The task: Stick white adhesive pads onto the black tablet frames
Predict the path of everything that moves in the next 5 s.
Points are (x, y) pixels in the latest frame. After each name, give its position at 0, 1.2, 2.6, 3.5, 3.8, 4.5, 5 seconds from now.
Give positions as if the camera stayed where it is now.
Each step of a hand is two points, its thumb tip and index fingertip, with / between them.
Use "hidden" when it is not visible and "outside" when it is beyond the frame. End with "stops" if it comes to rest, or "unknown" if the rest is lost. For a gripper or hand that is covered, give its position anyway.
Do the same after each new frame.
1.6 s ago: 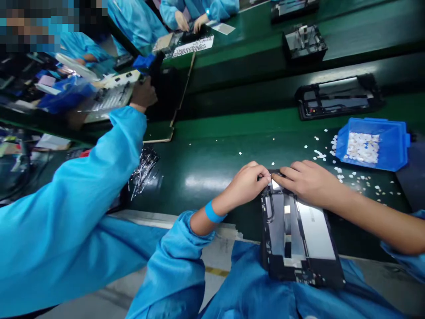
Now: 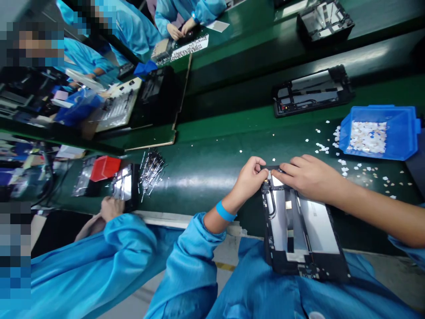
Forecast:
black tablet frame: (304, 225) (232, 200) (191, 185) stops
left hand: (265, 172)/(264, 166) (210, 193)/(207, 175) (274, 185)/(275, 185) (272, 184)/(271, 186) stops
right hand: (288, 178)/(274, 173) (304, 208)/(293, 189) (279, 179)/(275, 180) (354, 147)/(356, 150) (280, 184)/(280, 187) (280, 183)/(280, 188) (280, 182)/(278, 185)

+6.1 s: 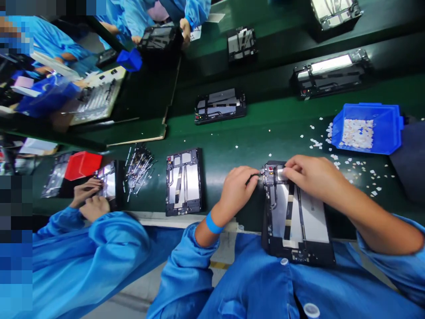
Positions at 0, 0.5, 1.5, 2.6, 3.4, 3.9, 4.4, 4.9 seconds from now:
left hand: (257, 178)/(261, 176) (264, 177)/(268, 172) (259, 177)/(270, 170) (264, 174)/(267, 164) (265, 174)/(265, 178) (267, 182)/(269, 182) (272, 168)/(273, 172) (272, 167)/(272, 171)
right hand: (289, 170)/(289, 173) (278, 168)/(283, 176) (285, 178)/(274, 174) outside (287, 173)/(278, 170) stops

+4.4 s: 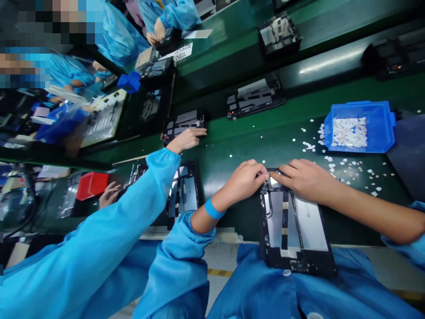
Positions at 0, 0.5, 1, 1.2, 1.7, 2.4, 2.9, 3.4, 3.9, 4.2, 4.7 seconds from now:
left hand: (265, 176)/(266, 180) (266, 174)/(266, 179) (263, 177)/(262, 177) (263, 177)/(262, 172) (263, 175)/(265, 171) (264, 174)/(265, 174) (260, 186)/(267, 176) (261, 185)/(265, 178) (264, 191)/(269, 181) (260, 189)/(264, 182) (265, 191)/(268, 186)
right hand: (284, 179)/(272, 174) (284, 180)/(273, 175) (284, 180)/(273, 175) (285, 180)/(274, 175) (285, 178)/(273, 176) (286, 179)/(275, 175) (286, 178)/(274, 176) (287, 179)/(275, 175) (287, 179)/(274, 174) (286, 177)/(274, 174) (281, 164)/(282, 163)

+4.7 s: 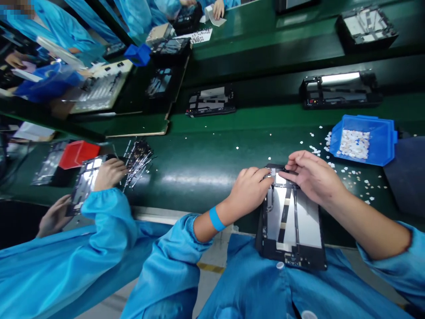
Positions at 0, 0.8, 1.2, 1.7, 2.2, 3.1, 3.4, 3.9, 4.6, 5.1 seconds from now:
left hand: (268, 185)/(272, 181) (272, 175)/(267, 176) (272, 173)/(267, 177) (271, 175)/(267, 179) (274, 171)/(268, 174) (281, 156)/(279, 158) (295, 150)/(295, 153) (267, 181)/(272, 172) (263, 173)/(269, 163) (262, 177)/(268, 167)
right hand: (292, 160)/(293, 159) (293, 154)/(293, 154) (290, 165)/(286, 165) (291, 174)/(282, 174) (289, 178)/(278, 175) (289, 165)/(284, 165) (295, 162)/(295, 154) (375, 139)/(366, 132) outside outside

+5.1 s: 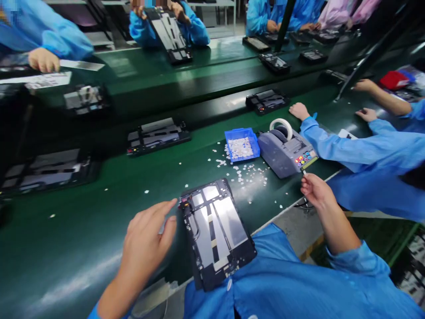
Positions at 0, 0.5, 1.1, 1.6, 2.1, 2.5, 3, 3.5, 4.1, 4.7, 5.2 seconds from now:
black tablet frame: (218, 230) (218, 230) (225, 234) (226, 234) (229, 234) (230, 234) (231, 234) (231, 234) (232, 232) (228, 229) (28, 305)
black tablet frame: (158, 136) (158, 136) (158, 136) (158, 136) (158, 136) (158, 136) (158, 136) (158, 136) (158, 136) (158, 136) (127, 153)
left hand: (171, 217)/(177, 202) (207, 211)/(206, 204) (185, 220)/(189, 219) (181, 209)/(183, 212) (188, 200)/(190, 204) (188, 199)/(190, 203) (188, 199)/(190, 203) (188, 201)/(185, 196) (190, 203)/(188, 193) (195, 244)/(185, 219) outside
right hand: (301, 175)/(305, 179) (204, 209)/(208, 213) (206, 199)/(194, 199) (207, 198)/(197, 199) (207, 196)/(195, 198) (208, 195)/(197, 198) (208, 195)/(195, 198) (207, 196)/(195, 198) (206, 196)/(195, 198) (231, 229)/(226, 215) (151, 142)/(157, 144)

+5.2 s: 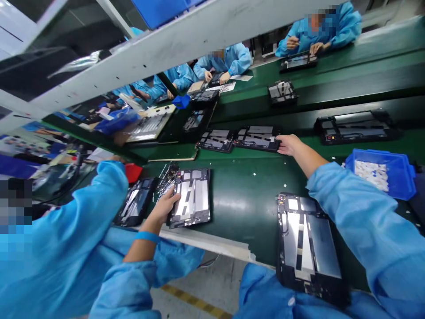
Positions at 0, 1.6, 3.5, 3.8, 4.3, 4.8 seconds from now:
black tablet frame: (355, 127) hidden (324, 224) (308, 232) (308, 245) (316, 250)
left hand: (182, 193)/(182, 185) (232, 147)/(225, 148) unknown

